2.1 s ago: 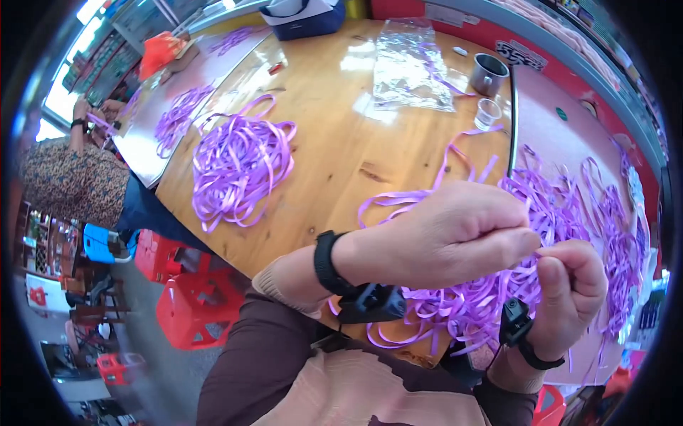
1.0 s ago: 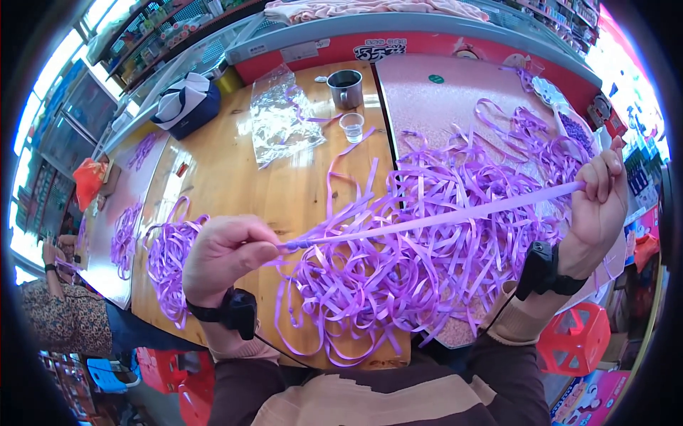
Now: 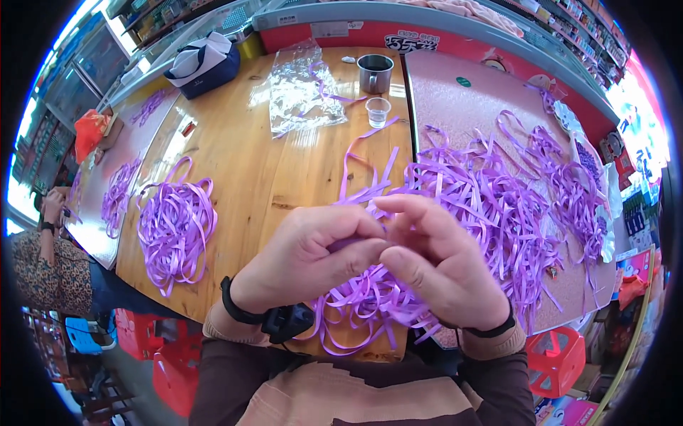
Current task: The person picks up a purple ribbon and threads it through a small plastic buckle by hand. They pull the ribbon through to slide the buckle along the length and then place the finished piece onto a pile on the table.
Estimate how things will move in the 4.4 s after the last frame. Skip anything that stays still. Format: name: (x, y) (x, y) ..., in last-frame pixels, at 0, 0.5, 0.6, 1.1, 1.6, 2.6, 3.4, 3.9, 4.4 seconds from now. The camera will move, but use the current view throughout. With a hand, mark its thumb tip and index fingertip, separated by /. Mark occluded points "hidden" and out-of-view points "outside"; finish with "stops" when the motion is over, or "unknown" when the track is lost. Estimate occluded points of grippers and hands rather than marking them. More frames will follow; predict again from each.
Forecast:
purple ribbon with small plastic buckle: (357, 242) (387, 217) (385, 234) (383, 242) (387, 235) (386, 229) (390, 235) (382, 230) (392, 235)
left hand: (378, 249)/(378, 250) (334, 221)/(339, 220) (368, 240)/(367, 236) (366, 237)/(365, 248) (379, 239)/(376, 246) (373, 225)/(372, 243) (376, 245)/(376, 246) (378, 238)/(382, 228) (374, 237)/(380, 229)
right hand: (396, 253)/(385, 214) (486, 173)/(482, 147) (421, 225)/(405, 195) (400, 247)/(399, 240) (396, 245)/(399, 232) (400, 236)/(401, 224) (398, 244)/(395, 228) (398, 240)/(391, 225) (404, 236)/(405, 231)

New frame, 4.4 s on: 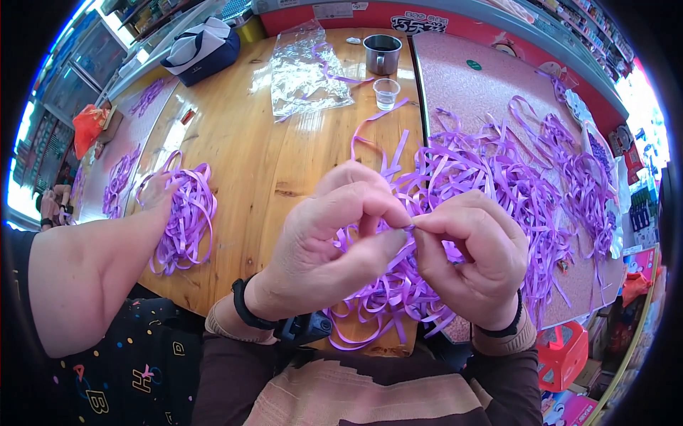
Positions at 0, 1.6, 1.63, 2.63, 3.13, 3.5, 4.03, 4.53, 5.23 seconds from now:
purple ribbon with small plastic buckle: (411, 228) (426, 242) (425, 247) (403, 334) (417, 341) (397, 350) (383, 348) (375, 350) (347, 322)
left hand: (390, 229)/(397, 221) (403, 260)/(399, 259) (401, 264)/(395, 265) (398, 352)/(406, 327) (413, 353)/(409, 335) (394, 363)/(393, 349) (263, 335)/(255, 326) (135, 279)/(133, 283) (150, 299)/(157, 287)
right hand: (423, 229)/(427, 224) (437, 250)/(441, 242) (435, 255)/(442, 248) (577, 275)/(576, 254) (426, 349)/(416, 320) (407, 351)/(406, 341) (503, 333)/(502, 332) (575, 316)/(568, 318) (585, 293)/(586, 298)

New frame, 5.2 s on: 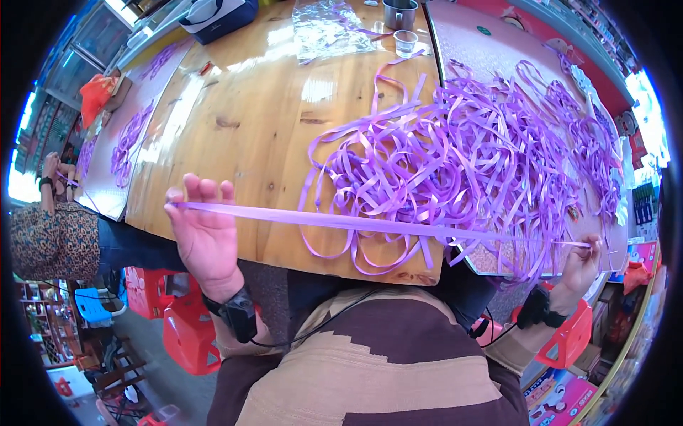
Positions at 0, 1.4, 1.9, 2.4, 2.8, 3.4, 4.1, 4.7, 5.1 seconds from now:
purple ribbon with small plastic buckle: (379, 226) (436, 101) (414, 88) (423, 93) (421, 96) (419, 103) (425, 103) (423, 98) (424, 104)
left hand: (163, 208)/(173, 194) (410, 112)/(416, 92) (397, 95)/(401, 88) (405, 105)/(408, 90) (407, 106)/(408, 92) (405, 117)/(403, 104) (410, 112)/(414, 90) (404, 111)/(410, 85) (404, 114)/(412, 95)
right hand: (595, 240)/(597, 246) (469, 125)/(463, 85) (434, 100)/(435, 86) (440, 94)/(436, 84) (433, 107)/(429, 82) (424, 111)/(429, 90) (434, 115)/(431, 93) (427, 96)/(424, 85) (438, 86)/(421, 109)

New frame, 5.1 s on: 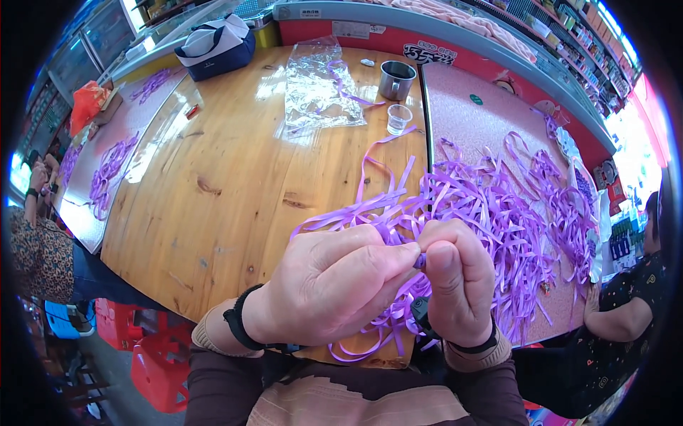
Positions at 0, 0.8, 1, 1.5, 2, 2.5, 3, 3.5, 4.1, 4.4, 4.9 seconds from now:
purple ribbon with small plastic buckle: (420, 260) (417, 249) (419, 248) (412, 249) (413, 249) (451, 236) (364, 173) (366, 186) (222, 185) (194, 193) (194, 193)
purple ribbon with small plastic buckle: (364, 161) (364, 161) (364, 161) (364, 161) (364, 161) (364, 161) (364, 161) (364, 161) (364, 161) (364, 161) (354, 207)
left hand: (398, 262)/(412, 254) (405, 253)/(417, 239) (413, 252)/(419, 234) (417, 260)/(409, 240) (413, 261)/(411, 237) (427, 258)/(425, 246) (237, 129)/(273, 124) (159, 141)/(190, 84) (122, 139)/(130, 119) (192, 196)/(180, 193) (339, 212)/(332, 206)
right hand: (439, 252)/(416, 255) (440, 231)/(414, 252) (448, 230)/(424, 246) (428, 238)/(424, 246) (445, 226)/(415, 250) (453, 230)/(431, 255) (476, 202)/(455, 216) (576, 209)/(568, 189) (540, 178)/(523, 142) (569, 191)/(547, 160) (587, 202)/(563, 181)

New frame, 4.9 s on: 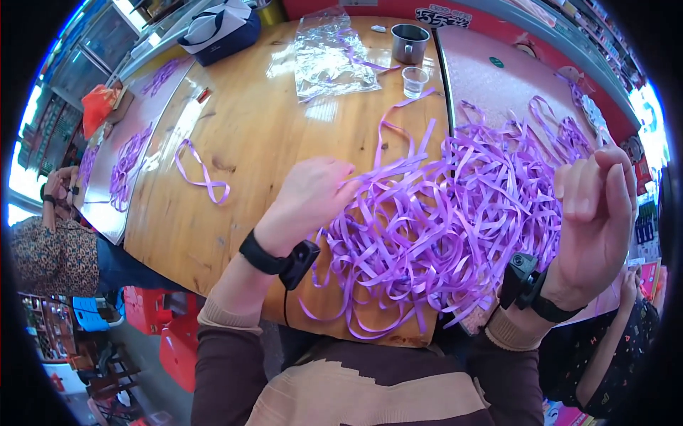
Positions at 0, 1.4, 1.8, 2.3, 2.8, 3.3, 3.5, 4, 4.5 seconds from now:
purple ribbon with small plastic buckle: (368, 176) (470, 175) (507, 161) (433, 192) (436, 178) (450, 124) (415, 167) (427, 195) (440, 202)
left hand: (353, 182)/(346, 175) (418, 185)/(428, 170) (407, 197)/(417, 173) (421, 189)/(424, 187) (387, 178)/(398, 169) (277, 131)/(290, 132) (370, 170)/(375, 172) (415, 190)/(421, 175) (439, 217)/(436, 197)
right hand: (622, 170)/(595, 142) (520, 155)/(499, 150) (615, 150)/(603, 127) (473, 231)/(453, 144) (489, 174)/(474, 165) (623, 157)/(619, 144) (554, 152)/(565, 111) (438, 220)/(433, 197) (442, 216)/(449, 204)

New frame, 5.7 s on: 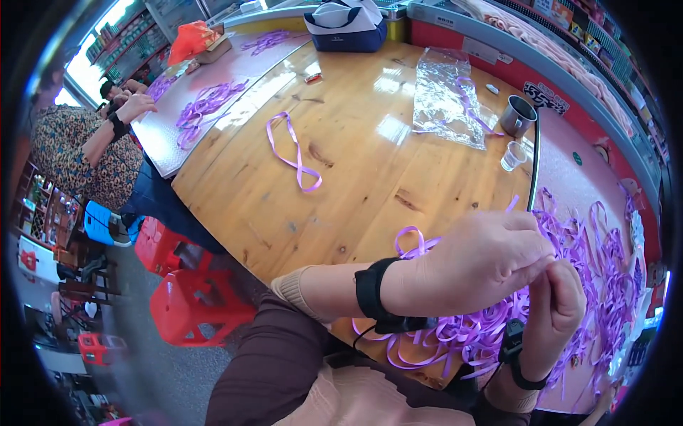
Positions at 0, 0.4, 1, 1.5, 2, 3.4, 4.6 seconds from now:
purple ribbon with small plastic buckle: (555, 259) (539, 261) (539, 277) (535, 272) (542, 278) (531, 275) (579, 291)
left hand: (548, 267)/(547, 261) (528, 273)/(522, 269) (535, 271)/(534, 268) (527, 283)/(530, 269) (536, 272)/(542, 264) (524, 274)/(524, 269) (552, 303)/(557, 278)
right hand: (537, 269)/(541, 268) (530, 277)/(539, 264) (536, 286)/(547, 272) (539, 281)/(549, 270) (545, 282)/(557, 280) (534, 285)/(542, 276) (574, 295)/(574, 288)

